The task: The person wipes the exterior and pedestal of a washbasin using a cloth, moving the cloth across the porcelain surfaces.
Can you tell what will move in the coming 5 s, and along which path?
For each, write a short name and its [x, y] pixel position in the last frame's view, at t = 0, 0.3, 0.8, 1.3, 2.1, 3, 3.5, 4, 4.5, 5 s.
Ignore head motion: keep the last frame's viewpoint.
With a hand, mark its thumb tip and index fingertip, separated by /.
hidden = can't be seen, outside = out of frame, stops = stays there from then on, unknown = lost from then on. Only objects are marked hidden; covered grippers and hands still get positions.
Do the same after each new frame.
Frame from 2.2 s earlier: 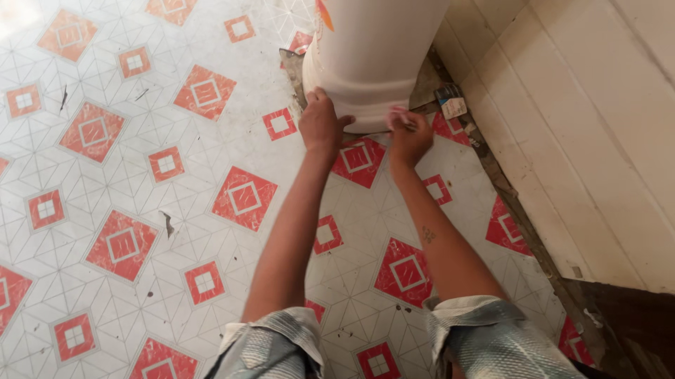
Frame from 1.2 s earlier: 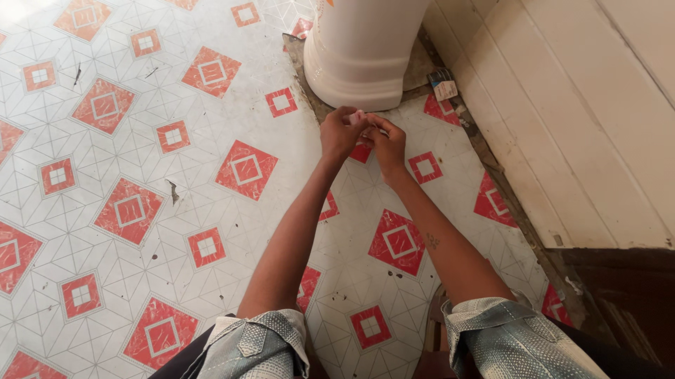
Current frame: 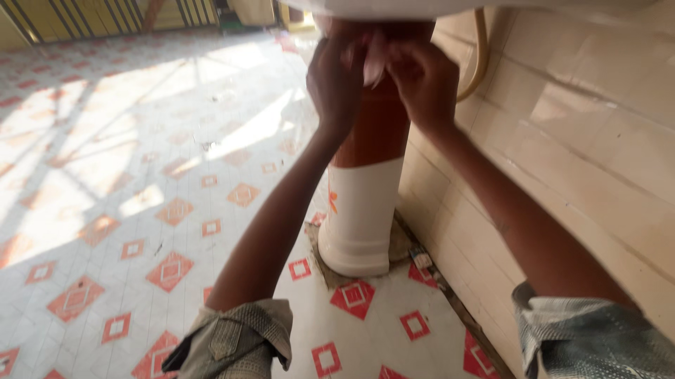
pink and white cloth: [376, 58] [378, 68] [355, 58] [361, 36] [373, 34] hidden hidden [401, 41] [493, 13] [453, 28]
left hand: [361, 50]/[356, 40] [367, 54]/[362, 50] [346, 50]/[346, 29] [336, 28]/[337, 23] [360, 15]/[359, 17] [314, 21]/[314, 13] [360, 24]/[367, 21] [385, 26]/[393, 24] [425, 24]/[425, 21] [409, 25]/[408, 25]
right hand: [387, 61]/[394, 47] [390, 63]/[398, 61] [357, 50]/[361, 45] [376, 42]/[379, 36] [377, 47]/[374, 24] [326, 48]/[326, 22] [330, 68]/[330, 40] [386, 42]/[401, 20] [487, 22]/[487, 28] [480, 14]/[472, 23]

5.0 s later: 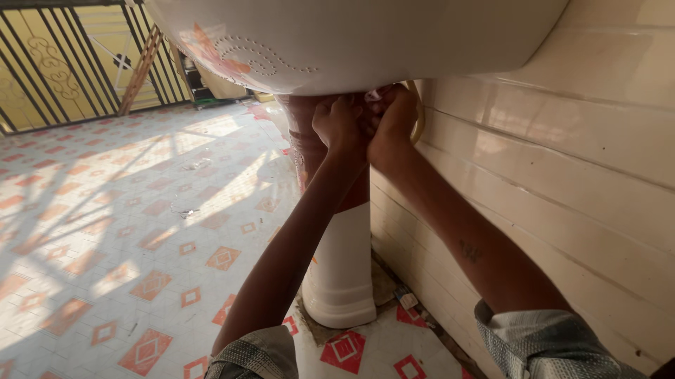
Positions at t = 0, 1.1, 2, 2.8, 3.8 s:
pink and white cloth: [374, 97] [331, 18] [383, 3] [435, 6] [551, 6]
left hand: [343, 96]/[344, 95] [277, 1]/outside [311, 13]/outside [338, 18]/outside [343, 40]/[252, 15]
right hand: [393, 85]/[387, 93] [327, 42]/[328, 17] [383, 36]/[392, 10] [387, 26]/outside [444, 34]/[463, 7]

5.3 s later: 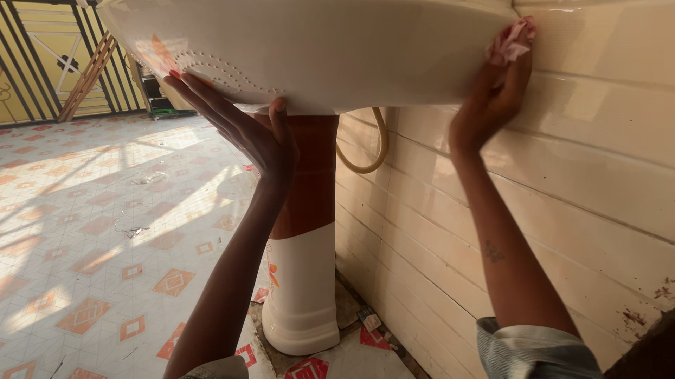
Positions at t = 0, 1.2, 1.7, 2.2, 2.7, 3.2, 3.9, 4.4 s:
pink and white cloth: [513, 42] [469, 89] [374, 81] [326, 96] [312, 88] [306, 76] [397, 114] [354, 127]
left hand: [275, 104]/[192, 85] [336, 119]/[218, 96] [334, 118]/[218, 98] [330, 120]/[217, 102] [323, 117]/[220, 98] [319, 123]/[228, 100] [322, 118]/[242, 93] [324, 118]/[244, 94]
right hand: [490, 58]/[508, 30] [450, 102]/[485, 72] [372, 108]/[380, 67] [318, 111]/[318, 104] [313, 108]/[303, 100] [309, 100]/[299, 83] [394, 114]/[404, 105] [356, 116]/[367, 115]

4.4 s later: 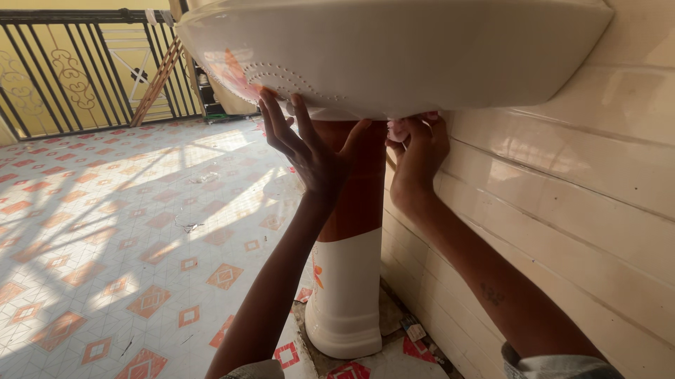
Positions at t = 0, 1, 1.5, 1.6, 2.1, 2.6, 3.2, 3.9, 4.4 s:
pink and white cloth: [401, 128] [457, 123] [430, 129] [438, 126] [490, 115] [430, 95] [543, 56] [559, 8] [552, 11]
left hand: [370, 119]/[293, 95] [378, 124]/[282, 103] [380, 123]/[280, 103] [379, 121]/[280, 102] [378, 118]/[280, 101] [378, 118]/[281, 100] stops
right hand: [403, 116]/[415, 115] [466, 116]/[463, 115] [457, 112]/[454, 121] [462, 112]/[460, 119] [498, 111]/[498, 111] [423, 101]/[429, 109] [533, 57]/[549, 35] [544, 46]/outside [549, 26]/outside

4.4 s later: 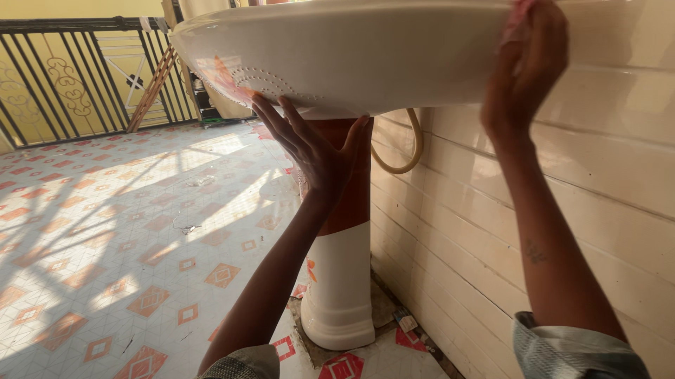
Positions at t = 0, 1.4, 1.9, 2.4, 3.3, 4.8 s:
pink and white cloth: [519, 19] [376, 81] [427, 50] [383, 88] [435, 73] [450, 87]
left hand: [368, 119]/[281, 99] [369, 120]/[283, 100] [368, 121]/[282, 101] [366, 121]/[281, 102] [366, 121]/[279, 106] [351, 117]/[286, 103]
right hand: [516, 32]/outside [369, 114]/[360, 95] [434, 63]/[420, 45] [367, 118]/[356, 105] [416, 104]/[427, 67] [426, 118]/[433, 86]

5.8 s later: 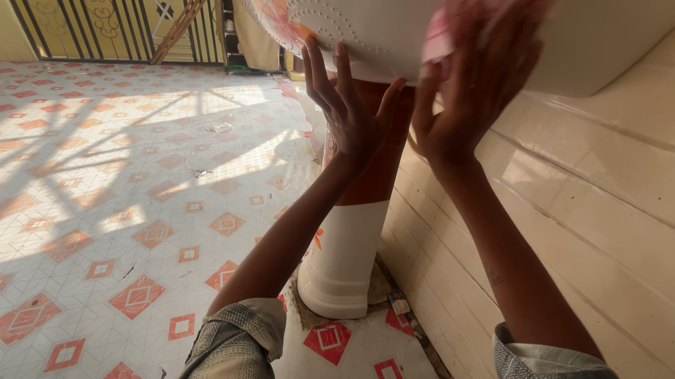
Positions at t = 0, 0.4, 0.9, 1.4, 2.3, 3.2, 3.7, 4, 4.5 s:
pink and white cloth: [454, 26] [555, 21] [670, 8] [526, 29] [469, 86] [449, 101] [456, 119] [393, 114] [323, 104]
left hand: [404, 79]/[338, 47] [404, 78]/[334, 50] [407, 77]/[337, 44] [408, 77]/[340, 43] [406, 77]/[341, 46] [416, 89]/[356, 52] [359, 108]/[351, 82] [336, 113]/[330, 105] [322, 128]/[314, 98]
right hand: [442, 63]/[489, 17] [505, 53]/[566, 21] [589, 48]/[649, 24] [504, 68]/[538, 26] [483, 73]/[465, 71] [435, 87]/[444, 87] [453, 113]/[464, 101] [396, 102]/[404, 98] [334, 86]/[354, 70]

